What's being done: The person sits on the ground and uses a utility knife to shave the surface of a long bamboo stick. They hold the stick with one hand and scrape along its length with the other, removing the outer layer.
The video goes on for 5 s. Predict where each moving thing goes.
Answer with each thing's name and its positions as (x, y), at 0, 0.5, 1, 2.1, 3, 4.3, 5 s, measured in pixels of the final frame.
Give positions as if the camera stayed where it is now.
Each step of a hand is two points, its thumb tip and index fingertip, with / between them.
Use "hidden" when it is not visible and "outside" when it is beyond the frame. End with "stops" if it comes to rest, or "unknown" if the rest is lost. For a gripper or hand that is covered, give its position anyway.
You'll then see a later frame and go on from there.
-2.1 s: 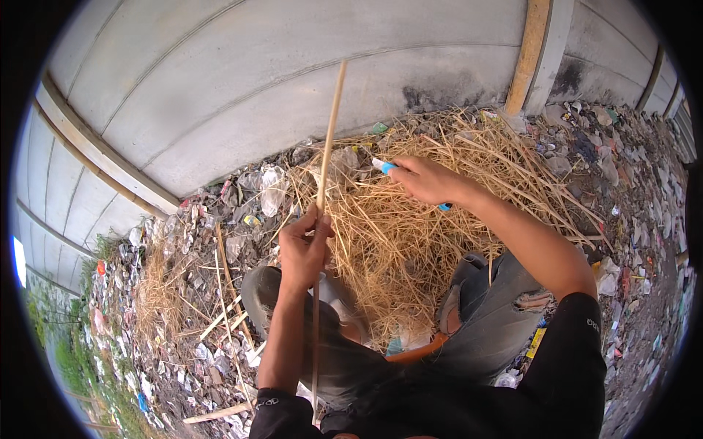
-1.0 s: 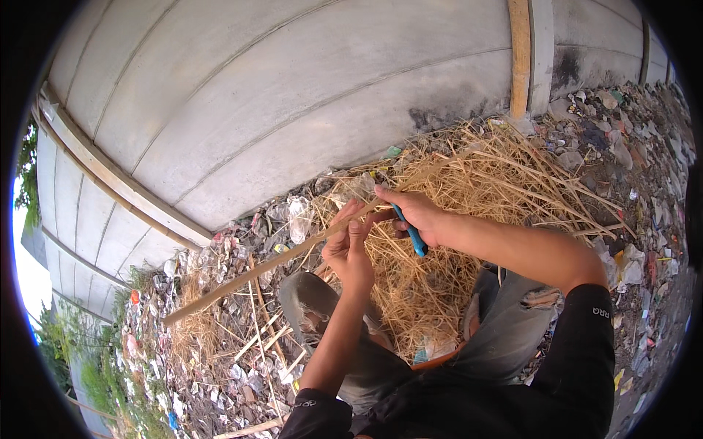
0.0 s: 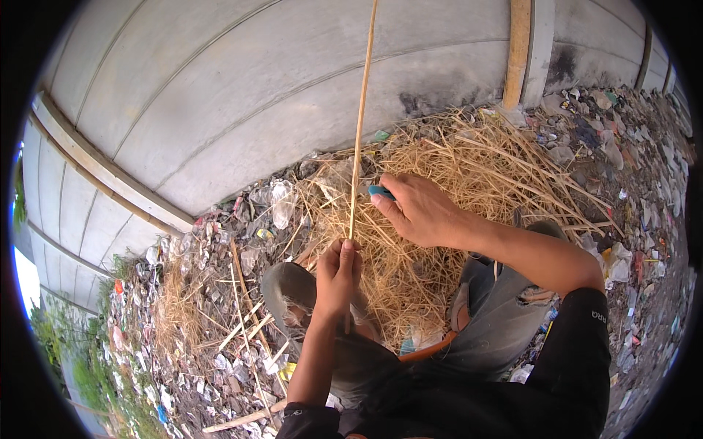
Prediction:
long thin bamboo stick: (357, 165) (360, 181) (354, 189) (337, 195) (341, 197) (339, 198) (400, 194)
blue utility knife: (384, 193) (373, 216) (370, 221) (391, 179) (382, 166) (371, 188) (423, 124)
left hand: (350, 242)/(360, 251) (352, 258)/(363, 266) (344, 262)/(356, 263) (339, 263)/(352, 262) (341, 265)/(355, 264) (343, 266)/(356, 266) (374, 309)/(389, 305)
right hand: (377, 202)/(389, 193) (365, 224)/(381, 208) (359, 233)/(377, 224) (385, 171)/(387, 187) (384, 169)/(410, 192) (367, 194)/(385, 200) (415, 127)/(433, 137)

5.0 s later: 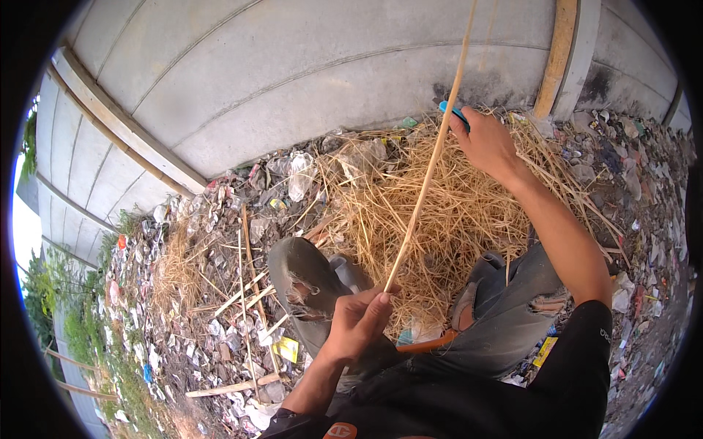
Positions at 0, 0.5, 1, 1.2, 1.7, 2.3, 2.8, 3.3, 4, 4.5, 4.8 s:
long thin bamboo stick: (428, 181) (379, 179) (365, 166) (371, 178) (365, 195) (371, 191) (365, 178) (387, 188) (374, 183) (415, 178) (365, 176)
blue utility knife: (458, 115) (407, 176) (392, 217) (391, 220) (385, 222) (393, 216) (386, 225) (426, 119) (394, 211) (481, 93) (402, 197)
left hand: (386, 295)/(401, 292) (370, 264)/(383, 263) (360, 255)/(372, 266) (366, 262)/(378, 268) (352, 272)/(367, 269) (366, 269)/(377, 280) (358, 267)/(373, 267) (369, 295)/(386, 295) (369, 272)/(377, 267) (380, 310)/(394, 304) (359, 263)/(375, 258)
right hand: (451, 117)/(466, 130) (399, 184)/(429, 198) (385, 225)/(413, 226) (382, 230)/(412, 225) (377, 234)/(402, 220) (386, 230)/(416, 214) (376, 238)/(405, 234) (419, 126)/(443, 159) (385, 222)/(415, 221) (471, 92)/(489, 117) (393, 209)/(422, 208)

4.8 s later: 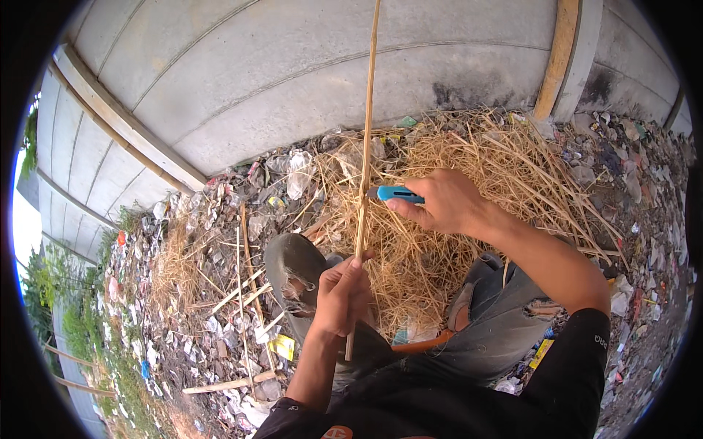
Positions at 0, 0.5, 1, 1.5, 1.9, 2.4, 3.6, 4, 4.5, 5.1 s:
long thin bamboo stick: (366, 173) (381, 173) (414, 209) (381, 178) (386, 190) (381, 209) (378, 198) (364, 198) (361, 194) (377, 206)
blue utility knife: (402, 195) (399, 195) (500, 94) (393, 232) (402, 219) (423, 146) (403, 188) (386, 215) (401, 195) (431, 149)
left hand: (357, 260)/(373, 255) (372, 268)/(377, 258) (366, 328)/(377, 322) (367, 261)/(382, 261) (367, 280)/(382, 281) (365, 296)/(381, 297) (359, 291)/(374, 288) (356, 285)/(372, 282) (344, 297)/(360, 292) (348, 322)/(361, 315)
right hand: (392, 207)/(423, 207) (391, 205)/(423, 208) (490, 92)/(508, 122) (384, 241)/(417, 241) (391, 227)/(427, 231) (415, 148)/(445, 171) (390, 200)/(425, 207) (378, 214)/(418, 222) (387, 205)/(421, 213) (419, 156)/(450, 178)

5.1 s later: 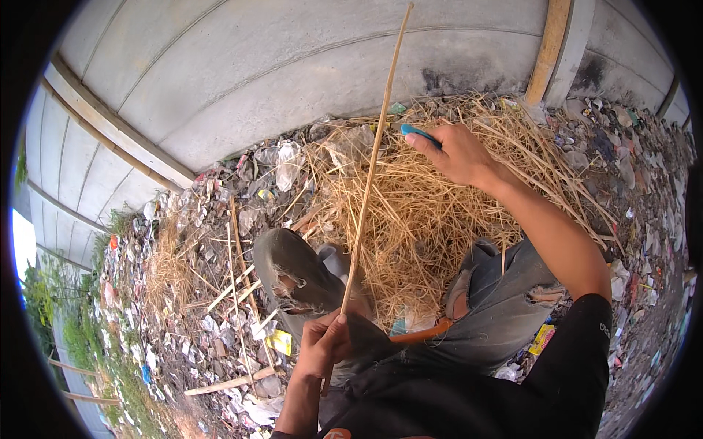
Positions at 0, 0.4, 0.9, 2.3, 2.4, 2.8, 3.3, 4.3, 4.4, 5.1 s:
long thin bamboo stick: (367, 195) (370, 198) (359, 197) (377, 189) (383, 190) (391, 188) (357, 185) (348, 190) (341, 188) (342, 179)
blue utility knife: (421, 135) (392, 198) (472, 78) (409, 152) (394, 174) (407, 158) (381, 218) (462, 71) (452, 78) (372, 244)
left hand: (343, 317)/(355, 309) (350, 307)/(360, 297) (334, 343)/(352, 337) (349, 326)/(367, 321) (360, 318)/(378, 310) (362, 305)/(384, 300) (347, 274)/(366, 277) (341, 296)/(351, 316) (338, 289)/(349, 309) (340, 258)/(353, 276)
right hand: (409, 142)/(442, 164) (381, 208)/(421, 210) (463, 80)/(487, 115) (385, 170)/(405, 178) (371, 195)/(385, 194) (382, 201)/(389, 179) (375, 229)/(394, 220) (447, 72)/(467, 103) (439, 82)/(460, 111) (363, 255)/(395, 242)

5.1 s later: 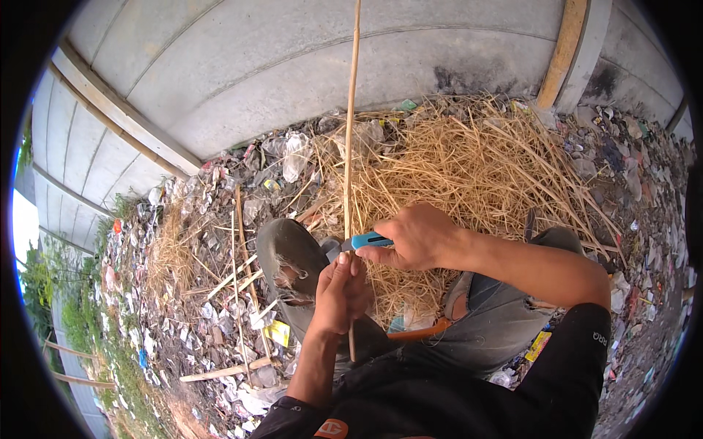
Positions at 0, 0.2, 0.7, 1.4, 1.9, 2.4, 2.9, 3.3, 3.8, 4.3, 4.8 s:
long thin bamboo stick: (348, 173) (366, 179) (393, 194) (425, 226) (380, 187) (376, 183) (369, 168) (356, 171) (353, 176) (366, 184) (375, 191)
blue utility knife: (375, 240) (386, 185) (434, 113) (537, 76) (470, 95) (396, 169) (377, 228) (372, 231) (371, 242) (406, 158) (395, 180)
left hand: (342, 252)/(354, 272) (352, 264)/(363, 284) (360, 289)/(368, 309) (322, 353)/(323, 371) (337, 304)/(338, 325) (356, 284)/(358, 305) (362, 257)/(363, 244) (357, 261)/(358, 247) (351, 258)/(360, 241) (351, 277)/(359, 261) (358, 287)/(366, 272)
right hand: (365, 251)/(398, 240) (370, 203)/(408, 206) (422, 116)/(450, 139) (524, 70)/(534, 100) (444, 92)/(445, 110) (366, 196)/(384, 201) (365, 236)/(399, 235) (361, 235)/(398, 230) (364, 245)/(399, 237) (386, 176)/(424, 188) (382, 191)/(419, 199)

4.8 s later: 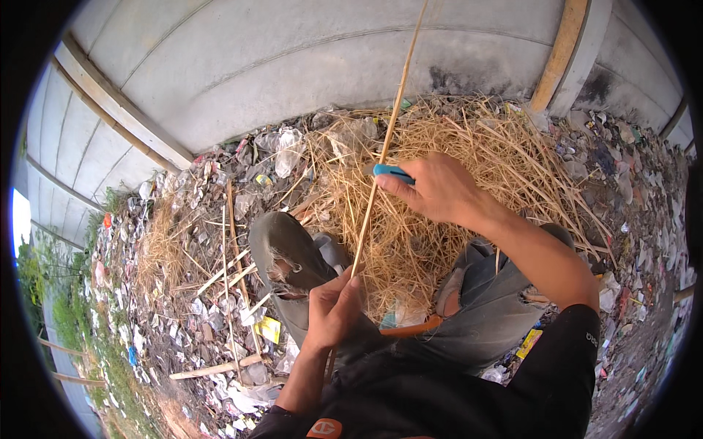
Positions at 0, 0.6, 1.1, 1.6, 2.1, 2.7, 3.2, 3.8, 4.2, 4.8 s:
long thin bamboo stick: (375, 184) (360, 189) (379, 172) (372, 179) (359, 186) (362, 183) (379, 188) (362, 187) (425, 195) (358, 177)
blue utility knife: (395, 173) (433, 130) (386, 188) (387, 190) (372, 235) (398, 174) (395, 194) (379, 243) (432, 120) (374, 236)
left hand: (355, 279)/(363, 265) (342, 292)/(351, 279) (363, 257)/(367, 237) (359, 259)/(365, 241) (346, 261)/(358, 246) (355, 267)/(359, 249) (370, 274)/(370, 256) (362, 259)/(364, 246) (375, 299)/(371, 280) (358, 252)/(354, 235)
right hand: (383, 183)/(418, 193) (412, 134)/(431, 156) (368, 200)/(392, 202) (378, 197)/(409, 209) (360, 246)/(396, 238) (388, 179)/(422, 192) (381, 204)/(417, 208) (369, 255)/(399, 247) (416, 131)/(442, 159) (363, 248)/(398, 241)

